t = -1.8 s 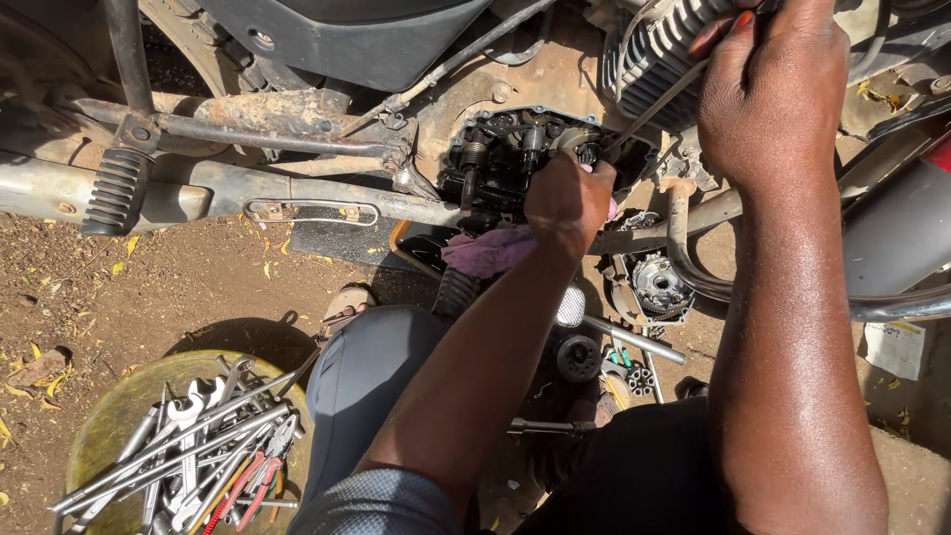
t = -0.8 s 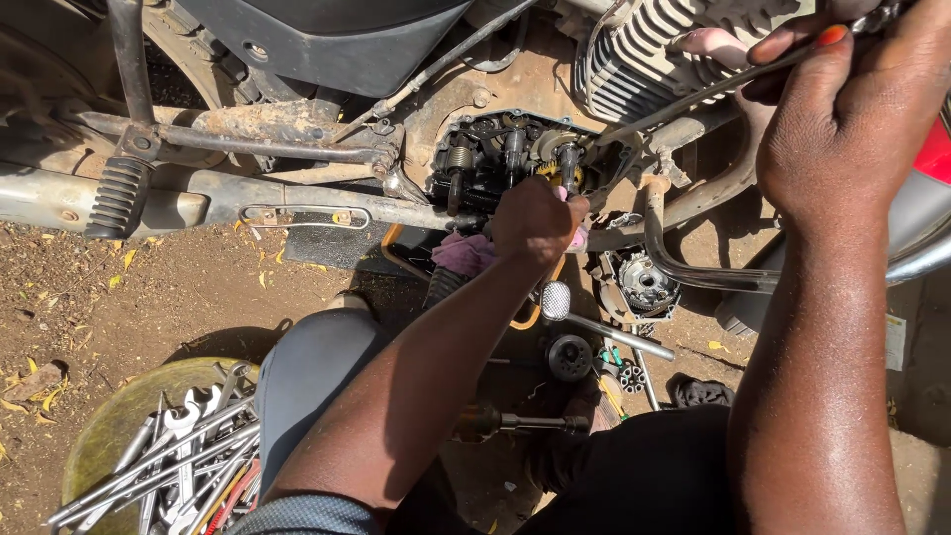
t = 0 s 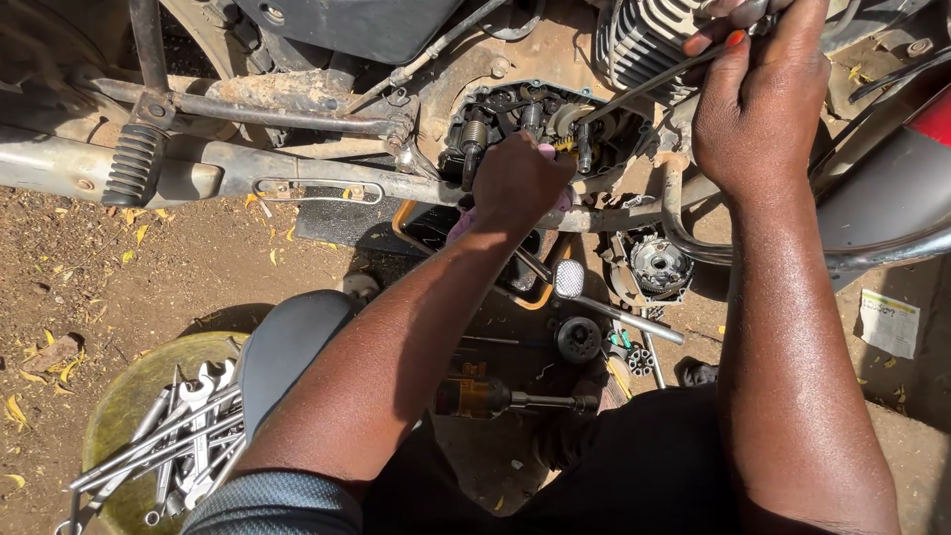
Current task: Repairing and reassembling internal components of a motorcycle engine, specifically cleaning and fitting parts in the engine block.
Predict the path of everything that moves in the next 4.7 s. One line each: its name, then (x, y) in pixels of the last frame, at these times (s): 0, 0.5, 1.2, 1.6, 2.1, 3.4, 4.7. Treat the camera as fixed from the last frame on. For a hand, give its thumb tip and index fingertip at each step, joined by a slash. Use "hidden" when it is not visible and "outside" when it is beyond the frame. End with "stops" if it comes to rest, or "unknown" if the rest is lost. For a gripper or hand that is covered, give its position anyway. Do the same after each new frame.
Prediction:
pink cloth rag: (462, 226) (462, 223) (460, 221) (545, 144) (545, 145) (442, 155) (329, 136)
long steel rod tool: (657, 80) (655, 80) (660, 78) (668, 77) (666, 80) (632, 175) (607, 264)
left hand: (567, 161)/(541, 162) (562, 158)/(535, 161) (553, 156)/(530, 158) (554, 154)/(533, 155) (557, 151)/(534, 165) (462, 108)/(424, 95) (333, 87)/(282, 72)
right hand: (750, 38)/(749, 14) (753, 41)/(755, 6) (763, 37)/(753, 13) (776, 34)/(762, 24) (764, 38)/(749, 28) (716, 178)/(722, 157) (684, 251)/(684, 243)

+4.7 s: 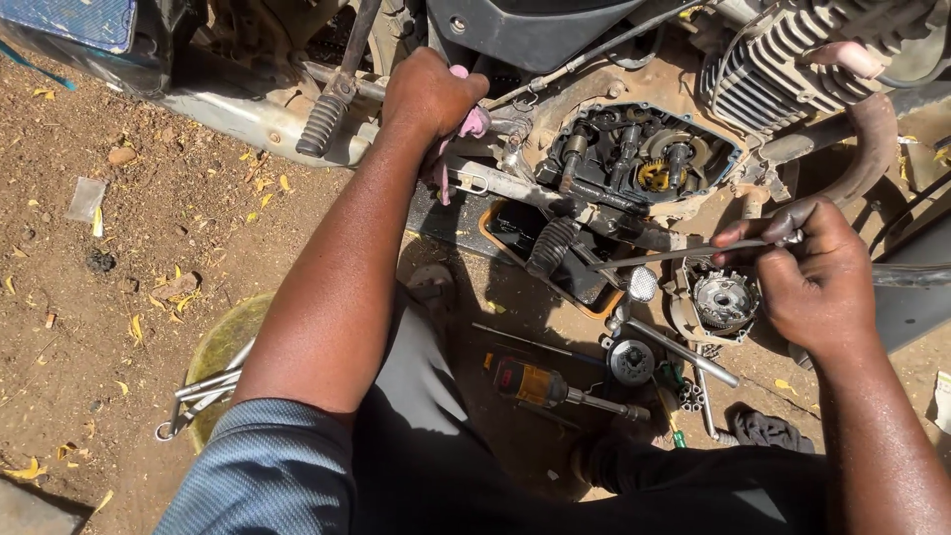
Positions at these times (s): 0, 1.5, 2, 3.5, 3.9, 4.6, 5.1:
pink cloth rag: (464, 126) (565, 151) (593, 124) (709, 410) (928, 421) (769, 347) (759, 339)
small steel gear: hidden hidden hidden (744, 277) (714, 249) (728, 335) (721, 327)
long steel rod tool: (691, 253) (714, 205) (715, 225) hidden hidden hidden hidden
left hand: (480, 87)/(440, 72) (574, 97)/(558, 107) (576, 55)/(557, 58) (727, 319)/(765, 248) (692, 278)/(729, 222) (736, 361)/(733, 351) (722, 339)/(737, 332)
right hand: (764, 248)/(767, 237) (841, 265)/(821, 253) (845, 287)/(816, 257) (744, 382)/(697, 350) outside (741, 345)/(776, 328) (734, 348)/(780, 319)

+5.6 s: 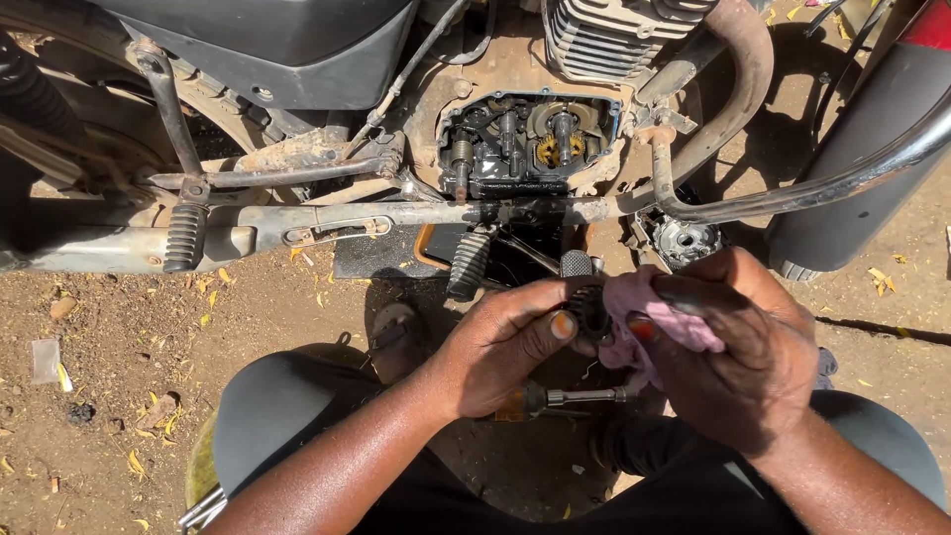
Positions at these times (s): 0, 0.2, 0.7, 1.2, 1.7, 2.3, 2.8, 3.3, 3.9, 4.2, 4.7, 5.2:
pink cloth rag: (646, 320) (614, 353) (654, 341) (637, 341) (663, 339) (662, 329) (593, 386) (641, 365) (646, 359) (568, 419) (536, 328) (531, 333)
small steel gear: (585, 308) (579, 305) (582, 315) (585, 340) (595, 335) (597, 341) (598, 339) (600, 338) (607, 338) (617, 325) (615, 337) (610, 344)
left hand: (566, 319)/(599, 300) (565, 321)/(599, 304) (581, 354)/(592, 275) (598, 377)/(600, 301) (596, 376)/(594, 298) (604, 383)/(608, 306) (568, 339)/(581, 297) (583, 341)/(592, 311) (599, 359)/(625, 331) (587, 330)/(600, 354) (495, 253)/(538, 266) (496, 260)/(541, 279)
right hand: (625, 328)/(645, 292) (603, 359)/(610, 315) (679, 305)/(669, 290) (612, 356)/(624, 312) (676, 333)/(658, 297) (639, 310)/(656, 301) (565, 412)/(563, 389) (592, 392)/(616, 309) (585, 364)/(625, 302) (595, 358)/(635, 295) (593, 363)/(646, 296) (584, 368)/(634, 304)

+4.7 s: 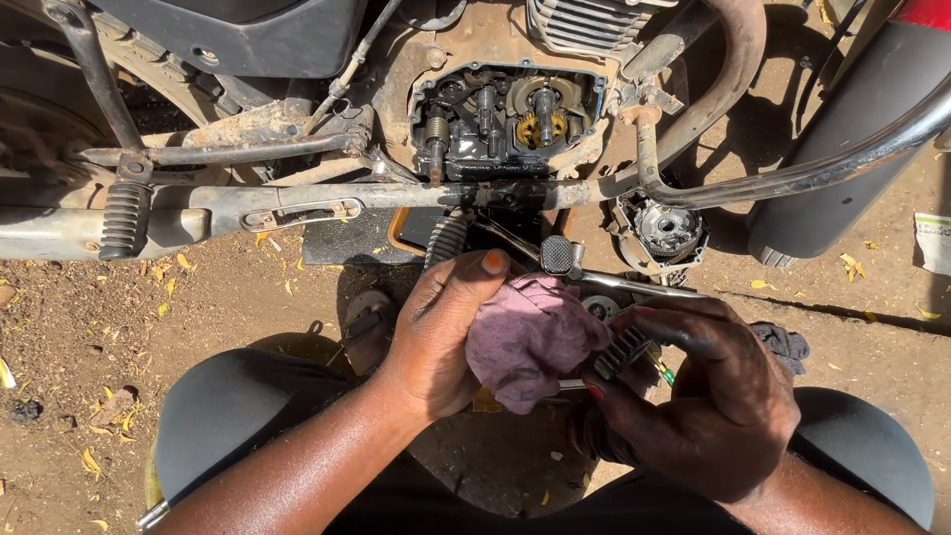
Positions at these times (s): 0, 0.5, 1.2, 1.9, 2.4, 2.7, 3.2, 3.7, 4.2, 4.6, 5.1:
pink cloth rag: (532, 339) (527, 347) (529, 345) (516, 427) (515, 446) (519, 443) (527, 434) (575, 411) (608, 383) (638, 331) (610, 382)
small steel gear: (621, 352) (615, 360) (611, 366) (591, 355) (589, 367) (595, 354) (585, 333) (570, 318) (574, 330) (577, 339) (571, 316)
left hand: (488, 256)/(533, 267) (489, 265)/(538, 283) (492, 261)/(508, 288) (553, 332)/(591, 328) (569, 371)/(597, 353) (570, 368)/(604, 335) (574, 366)/(578, 324) (558, 349)/(559, 287) (569, 357)/(592, 321) (564, 352)/(583, 329) (561, 342)/(573, 315)
right hand: (594, 379)/(659, 309) (584, 384)/(644, 317) (586, 406)/(639, 321) (579, 383)/(620, 316) (580, 403)/(603, 342) (587, 400)/(637, 320) (626, 406)/(562, 325) (584, 406)/(570, 330) (602, 367)/(628, 326) (623, 317)/(670, 280) (594, 386)/(595, 332)

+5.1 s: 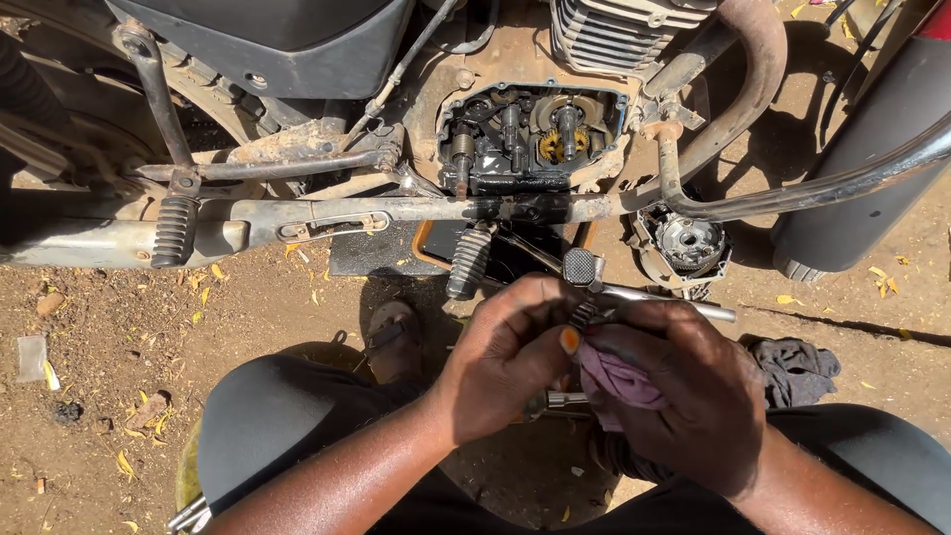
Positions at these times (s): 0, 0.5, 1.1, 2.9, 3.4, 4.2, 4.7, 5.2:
pink cloth rag: (621, 379) (651, 366) (553, 353) (789, 443) (706, 381) (637, 380) (621, 348) (641, 323)
small steel gear: (582, 315) (577, 301) (452, 205) (620, 326) (630, 355) (611, 324) (607, 320) (602, 293)
left hand: (573, 339)/(585, 314) (577, 335)/(577, 276) (459, 221)/(430, 195) (609, 345)/(617, 318) (625, 378)/(638, 334) (603, 345)/(624, 324) (590, 339)/(604, 313) (591, 310)/(594, 312)
right hand: (606, 384)/(606, 330) (688, 316)/(642, 310) (597, 356)/(610, 347) (859, 402)/(842, 373) (669, 383)/(685, 349) (640, 367)/(636, 332) (615, 327)/(620, 295) (595, 331)/(620, 270)

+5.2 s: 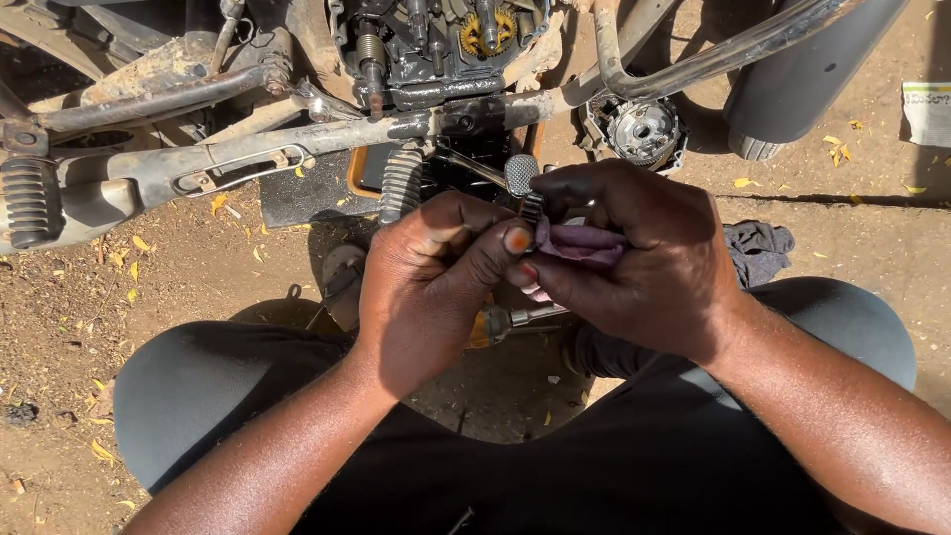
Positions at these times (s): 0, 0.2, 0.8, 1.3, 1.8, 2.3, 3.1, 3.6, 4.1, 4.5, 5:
pink cloth rag: (580, 247) (595, 239) (588, 262) (435, 251) (372, 256) (538, 288) (606, 298) (777, 233) (592, 324) (607, 332) (651, 307)
small steel gear: (530, 217) (555, 223) (549, 258) (544, 271) (528, 274) (518, 267) (503, 265) (403, 197) (496, 272) (523, 284) (558, 306)
left hand: (518, 241)/(525, 242) (523, 257)/(535, 248) (510, 281)/(518, 271) (247, 144)/(265, 180) (200, 103)/(214, 112) (517, 302)/(519, 248) (497, 294)/(494, 232) (418, 240)/(392, 160) (456, 318)/(498, 236) (469, 297)/(537, 247) (524, 312)/(567, 282)
right hand: (529, 264)/(549, 186) (531, 272)/(568, 190) (539, 309)/(562, 216) (525, 308)/(546, 246) (518, 314)/(528, 264) (507, 310)/(515, 243) (643, 317)/(629, 277) (731, 220)/(754, 197) (589, 317)/(596, 272) (616, 322)/(623, 275) (588, 309)/(590, 274)

